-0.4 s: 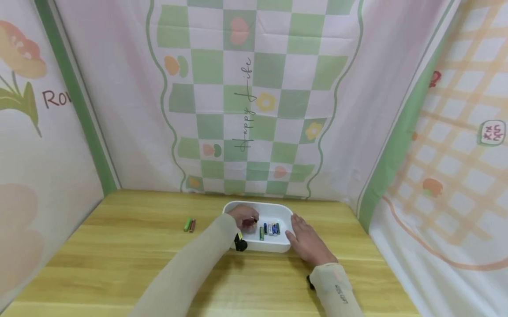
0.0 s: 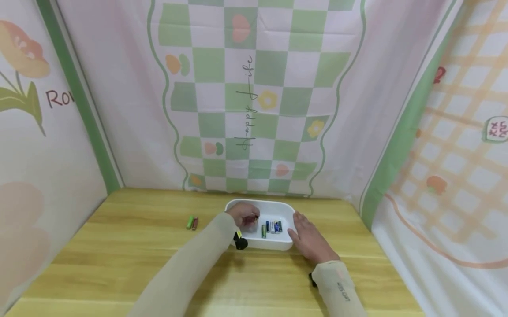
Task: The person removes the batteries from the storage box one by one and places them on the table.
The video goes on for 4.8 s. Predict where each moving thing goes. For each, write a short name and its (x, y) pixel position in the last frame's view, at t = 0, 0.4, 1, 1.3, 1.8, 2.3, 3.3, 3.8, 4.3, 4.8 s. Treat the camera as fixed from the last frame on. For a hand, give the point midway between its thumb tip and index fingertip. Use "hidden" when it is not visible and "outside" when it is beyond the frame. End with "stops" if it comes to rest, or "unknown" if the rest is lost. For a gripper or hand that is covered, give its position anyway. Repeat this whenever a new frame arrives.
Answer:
black and copper battery: (255, 217) (253, 218) (249, 215) (245, 211) (233, 207) (222, 206) (202, 207) (191, 207) (187, 210) (185, 215)
left hand: (270, 216) (267, 217) (263, 211) (258, 210) (246, 207) (235, 207) (214, 207) (203, 206) (199, 210) (196, 214)

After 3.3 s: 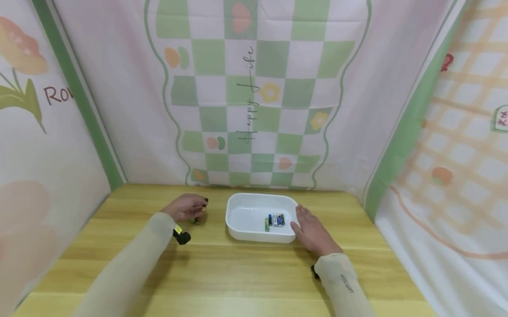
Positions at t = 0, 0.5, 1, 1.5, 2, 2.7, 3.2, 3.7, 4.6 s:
black and copper battery: (205, 203) (194, 203) (190, 206) (188, 210) (187, 212) stops
left hand: (217, 202) (206, 202) (202, 205) (200, 209) (199, 210) (199, 212) (198, 213) (198, 214) (204, 201)

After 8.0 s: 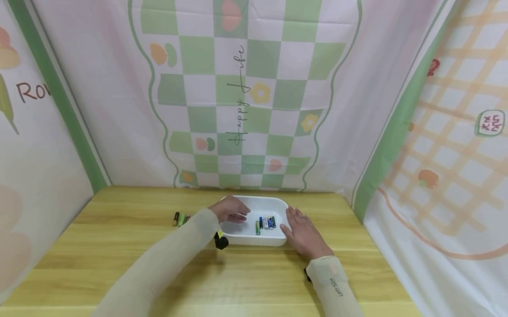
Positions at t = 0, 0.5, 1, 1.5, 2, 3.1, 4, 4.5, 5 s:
green and black battery: (257, 227) (257, 227) (257, 227) (257, 227) (257, 229) (252, 228) (248, 225) (246, 222) (244, 219)
left hand: (258, 212) (264, 215) (266, 216) (267, 220) (266, 223) (261, 223) (260, 222) (258, 219) (257, 215)

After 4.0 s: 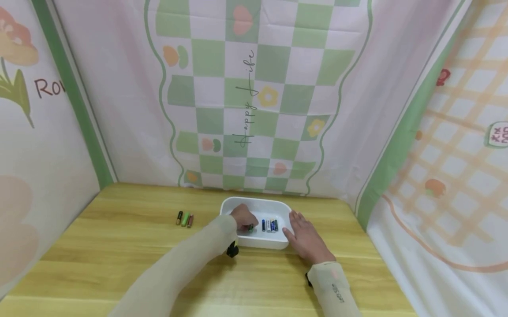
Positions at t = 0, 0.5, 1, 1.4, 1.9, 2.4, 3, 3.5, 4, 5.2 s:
green and black battery: (251, 227) (249, 224) (247, 221) (245, 220) (243, 218) (236, 216) (227, 212) (213, 207) (195, 206) (175, 212)
left hand: (263, 225) (261, 221) (261, 218) (260, 216) (258, 214) (252, 212) (243, 208) (228, 201) (208, 199) (186, 207)

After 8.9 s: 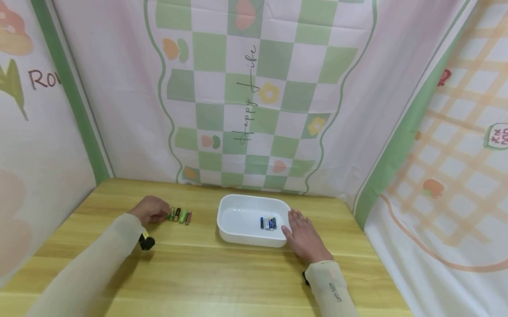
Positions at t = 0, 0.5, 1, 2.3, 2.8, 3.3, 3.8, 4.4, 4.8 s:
left hand: (180, 211) (181, 204) (180, 201) (216, 187) (230, 190) (244, 194) (252, 200) (257, 206) (261, 211)

